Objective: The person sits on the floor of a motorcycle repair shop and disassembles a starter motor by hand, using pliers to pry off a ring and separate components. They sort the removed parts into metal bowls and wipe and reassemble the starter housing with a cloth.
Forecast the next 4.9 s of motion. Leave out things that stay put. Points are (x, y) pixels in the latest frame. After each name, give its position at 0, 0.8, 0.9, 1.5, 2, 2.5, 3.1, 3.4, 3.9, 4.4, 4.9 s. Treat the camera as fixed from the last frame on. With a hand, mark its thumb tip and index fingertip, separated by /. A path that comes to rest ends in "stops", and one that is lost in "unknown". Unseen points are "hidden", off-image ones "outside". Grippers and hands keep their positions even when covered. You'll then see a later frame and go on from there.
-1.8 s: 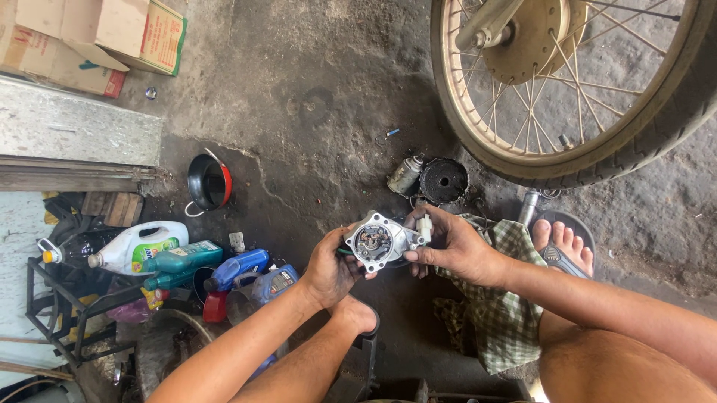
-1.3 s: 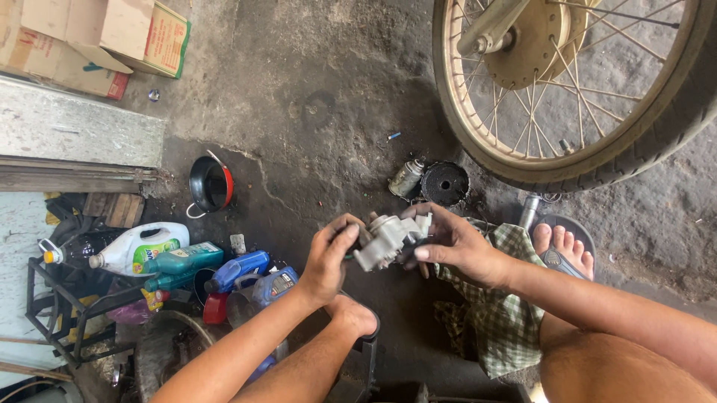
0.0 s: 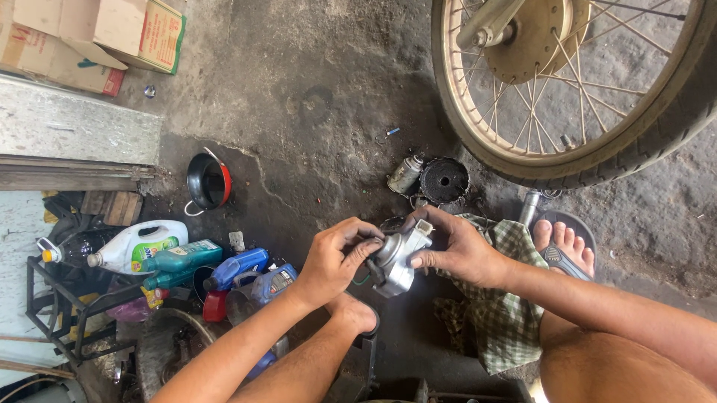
silver starter motor housing with wire lead: (397, 260) (383, 254) (382, 255) (377, 256) (378, 254) (377, 253) (377, 253) (376, 253) (377, 249) (374, 254) (371, 258)
left hand: (378, 243)/(377, 238) (378, 240)/(391, 237) (377, 240)/(390, 237) (369, 231)/(378, 239) (368, 232)/(377, 242) (364, 232)/(374, 237) (358, 238)/(370, 227) (361, 233)/(373, 233) (363, 235)/(375, 235) (368, 245)/(377, 235) (361, 242)/(378, 243)
right hand: (411, 267)/(406, 232) (418, 227)/(419, 239) (418, 227)/(419, 239) (415, 235)/(411, 244) (415, 232)/(409, 244) (415, 233)/(409, 244) (416, 233)/(410, 244) (416, 232)/(409, 245) (416, 229)/(404, 242) (416, 235)/(410, 244) (413, 238)/(407, 247)

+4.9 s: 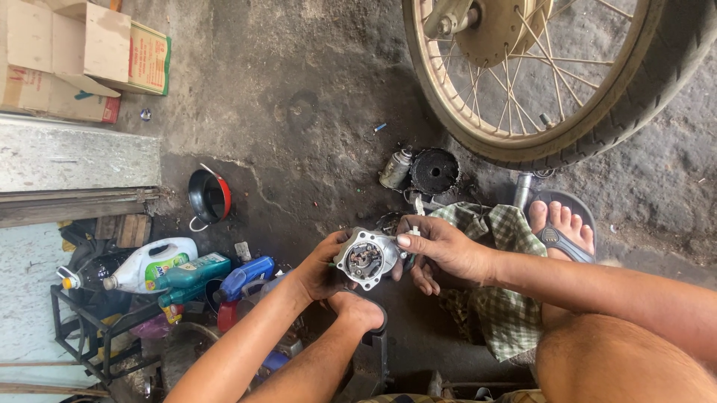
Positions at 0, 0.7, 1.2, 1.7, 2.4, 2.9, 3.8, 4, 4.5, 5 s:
left hand: (356, 243)/(374, 242) (356, 228)/(377, 241) (352, 245)/(371, 227) (356, 243)/(372, 227) (363, 242)/(371, 230) (365, 240)/(376, 232) (355, 239)/(367, 247) (356, 245)/(364, 258) stops
right hand: (403, 235)/(401, 244) (402, 239)/(397, 245) (404, 236)/(399, 244) (404, 233)/(401, 243) (406, 227)/(403, 239) (407, 224)/(403, 236) (397, 264)/(390, 267) (395, 273)/(391, 281) (393, 278)/(391, 289) (395, 275)/(384, 281)

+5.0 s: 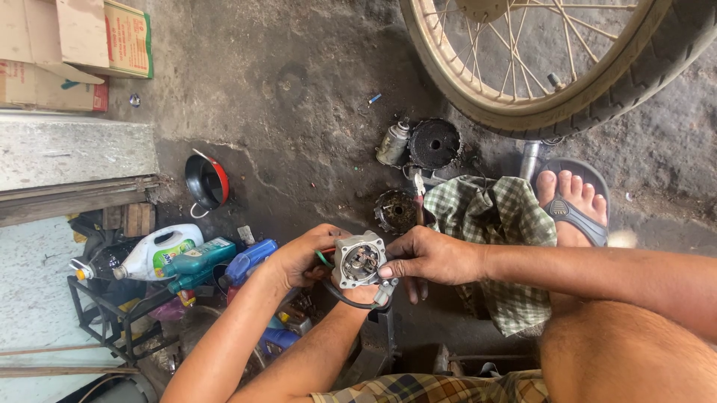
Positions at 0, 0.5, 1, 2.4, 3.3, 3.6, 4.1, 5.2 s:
silver starter motor housing with wire lead: (361, 261) (362, 260) (363, 257) (363, 250) (378, 216) (378, 207) stops
left hand: (346, 239)/(354, 248) (342, 238)/(347, 239) (344, 235)/(359, 236) (346, 242)/(362, 230) (348, 225)/(349, 221) (352, 224)/(354, 220) (353, 237)/(361, 228) (344, 229)/(347, 225)
right hand: (383, 272)/(375, 276) (383, 270)/(380, 279) (386, 268)/(386, 278) (385, 262)/(392, 272) (394, 221)/(389, 234) (399, 208)/(390, 212) (402, 206)/(389, 221) (398, 219)/(383, 220)

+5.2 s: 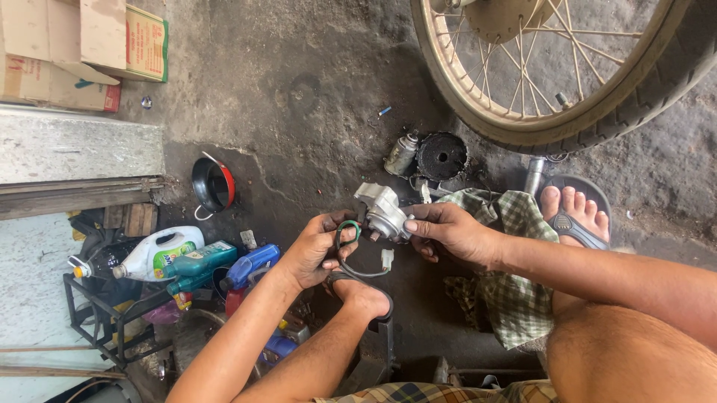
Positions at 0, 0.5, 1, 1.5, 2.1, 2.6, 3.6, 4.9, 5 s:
silver starter motor housing with wire lead: (383, 212) (384, 210) (386, 207) (388, 210) (402, 218) (402, 217) (398, 237) (399, 218) (403, 214)
left hand: (354, 231)/(357, 228) (353, 230)/(357, 221) (362, 237)/(366, 219) (366, 238)/(369, 220) (373, 246)/(378, 230) (375, 243)/(376, 226) (397, 263)/(388, 217) (388, 245)/(385, 223) (386, 241)/(383, 221)
right hand: (408, 223)/(392, 224) (410, 229)/(392, 216) (412, 216)/(398, 201) (413, 212)/(401, 215) (416, 206)/(404, 223) (419, 206)/(403, 219) (410, 250)/(388, 226) (410, 226)/(411, 202) (412, 218)/(415, 192)

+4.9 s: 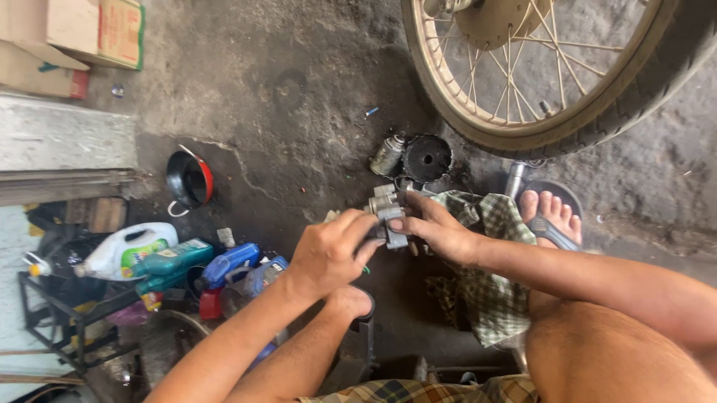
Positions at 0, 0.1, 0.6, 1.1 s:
silver starter motor housing with wire lead: (388, 217) (391, 214) (398, 211) (405, 202)
right hand: (397, 225)/(397, 202) (400, 218)/(402, 192) (409, 202)/(396, 201) (417, 203)/(410, 184)

